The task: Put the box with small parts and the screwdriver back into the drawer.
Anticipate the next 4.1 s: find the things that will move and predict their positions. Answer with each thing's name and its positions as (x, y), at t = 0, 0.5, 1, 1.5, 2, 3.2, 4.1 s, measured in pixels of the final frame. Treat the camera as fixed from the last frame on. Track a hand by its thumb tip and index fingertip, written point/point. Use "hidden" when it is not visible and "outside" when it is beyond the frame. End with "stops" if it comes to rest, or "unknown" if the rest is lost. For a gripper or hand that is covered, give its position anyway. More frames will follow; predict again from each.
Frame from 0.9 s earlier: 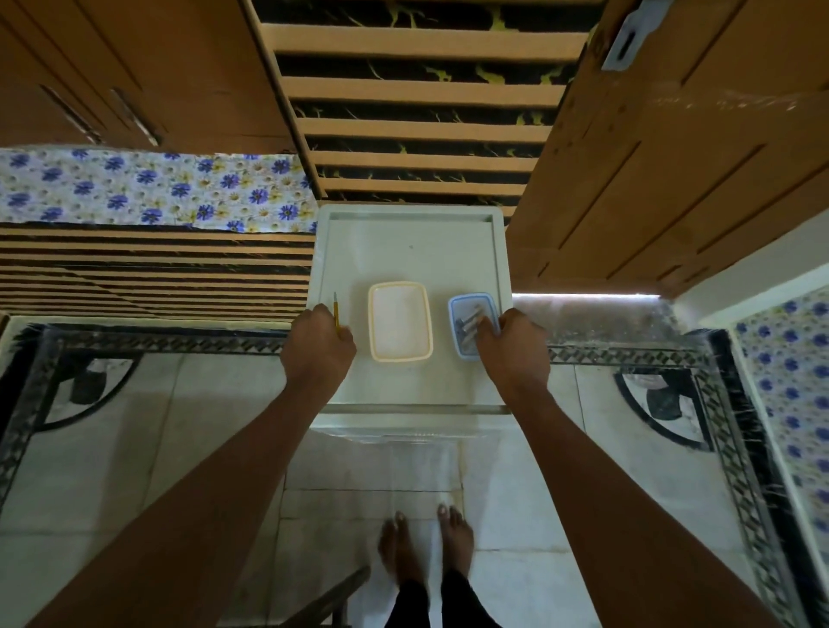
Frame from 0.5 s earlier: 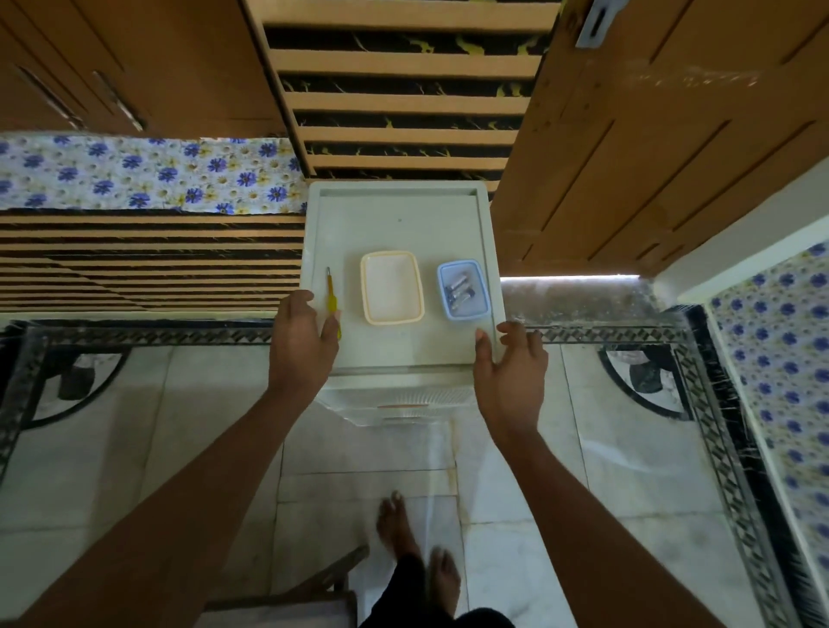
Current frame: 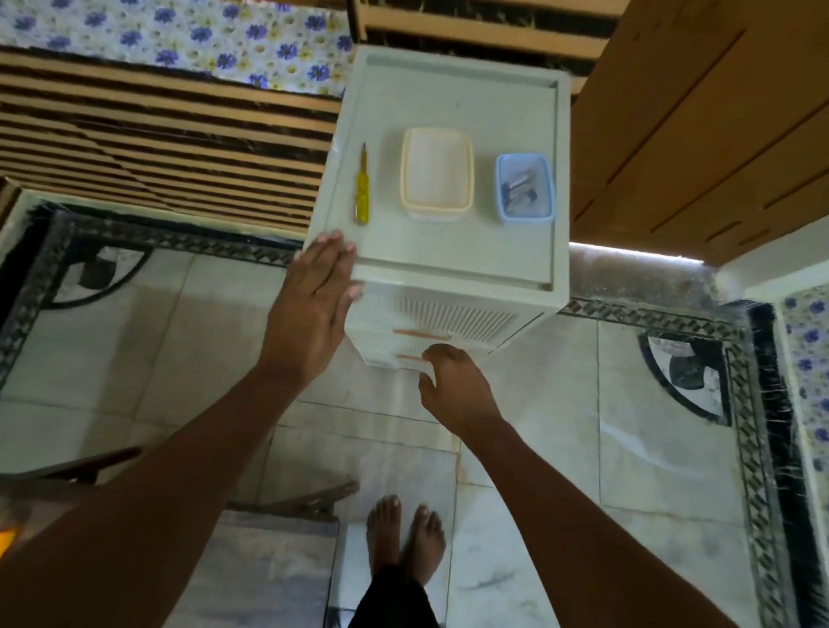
cream plastic box: (437, 172) (437, 172) (437, 172) (437, 172) (444, 165) (409, 338) (412, 331)
blue box with small parts: (525, 189) (525, 189) (525, 189) (525, 189) (525, 190) (469, 353) (446, 339)
ribbed drawer flap with orange handle: (440, 317) (427, 338) (427, 334) (422, 303) (431, 303) stops
left hand: (350, 282)/(346, 243) (350, 275)/(343, 241) (345, 279)/(343, 247) (352, 252)/(350, 245) (418, 171)/(404, 173) (388, 336)/(388, 333) (393, 313)/(390, 322)
right hand: (425, 377)/(426, 357) (424, 421)/(414, 379) (450, 410)/(438, 387) (444, 292)/(480, 289) (545, 195)/(549, 214) (490, 348)/(484, 362) (483, 344)/(483, 353)

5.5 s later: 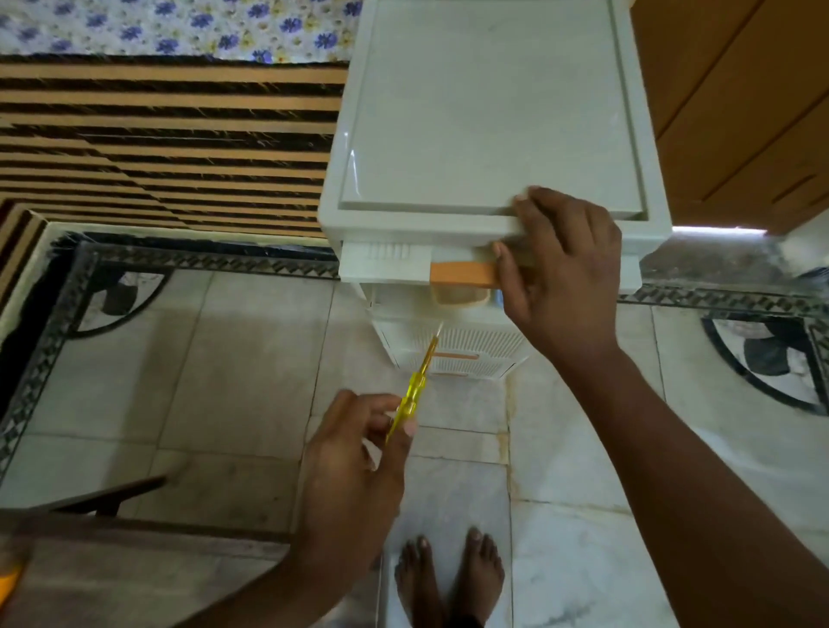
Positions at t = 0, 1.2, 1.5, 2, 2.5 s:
yellow screwdriver: (413, 386) (413, 297) hidden hidden hidden
ribbed drawer flap with orange handle: (466, 260) (473, 266) (474, 286) (477, 335) (470, 284)
left hand: (405, 413)/(406, 408) (399, 312)/(377, 293) (360, 274)/(353, 268) (363, 388)/(351, 380) (430, 321)/(394, 323)
right hand: (509, 238)/(528, 201) (502, 288)/(505, 262) (499, 320)/(504, 324) (481, 450)/(492, 438) (491, 367)/(505, 332)

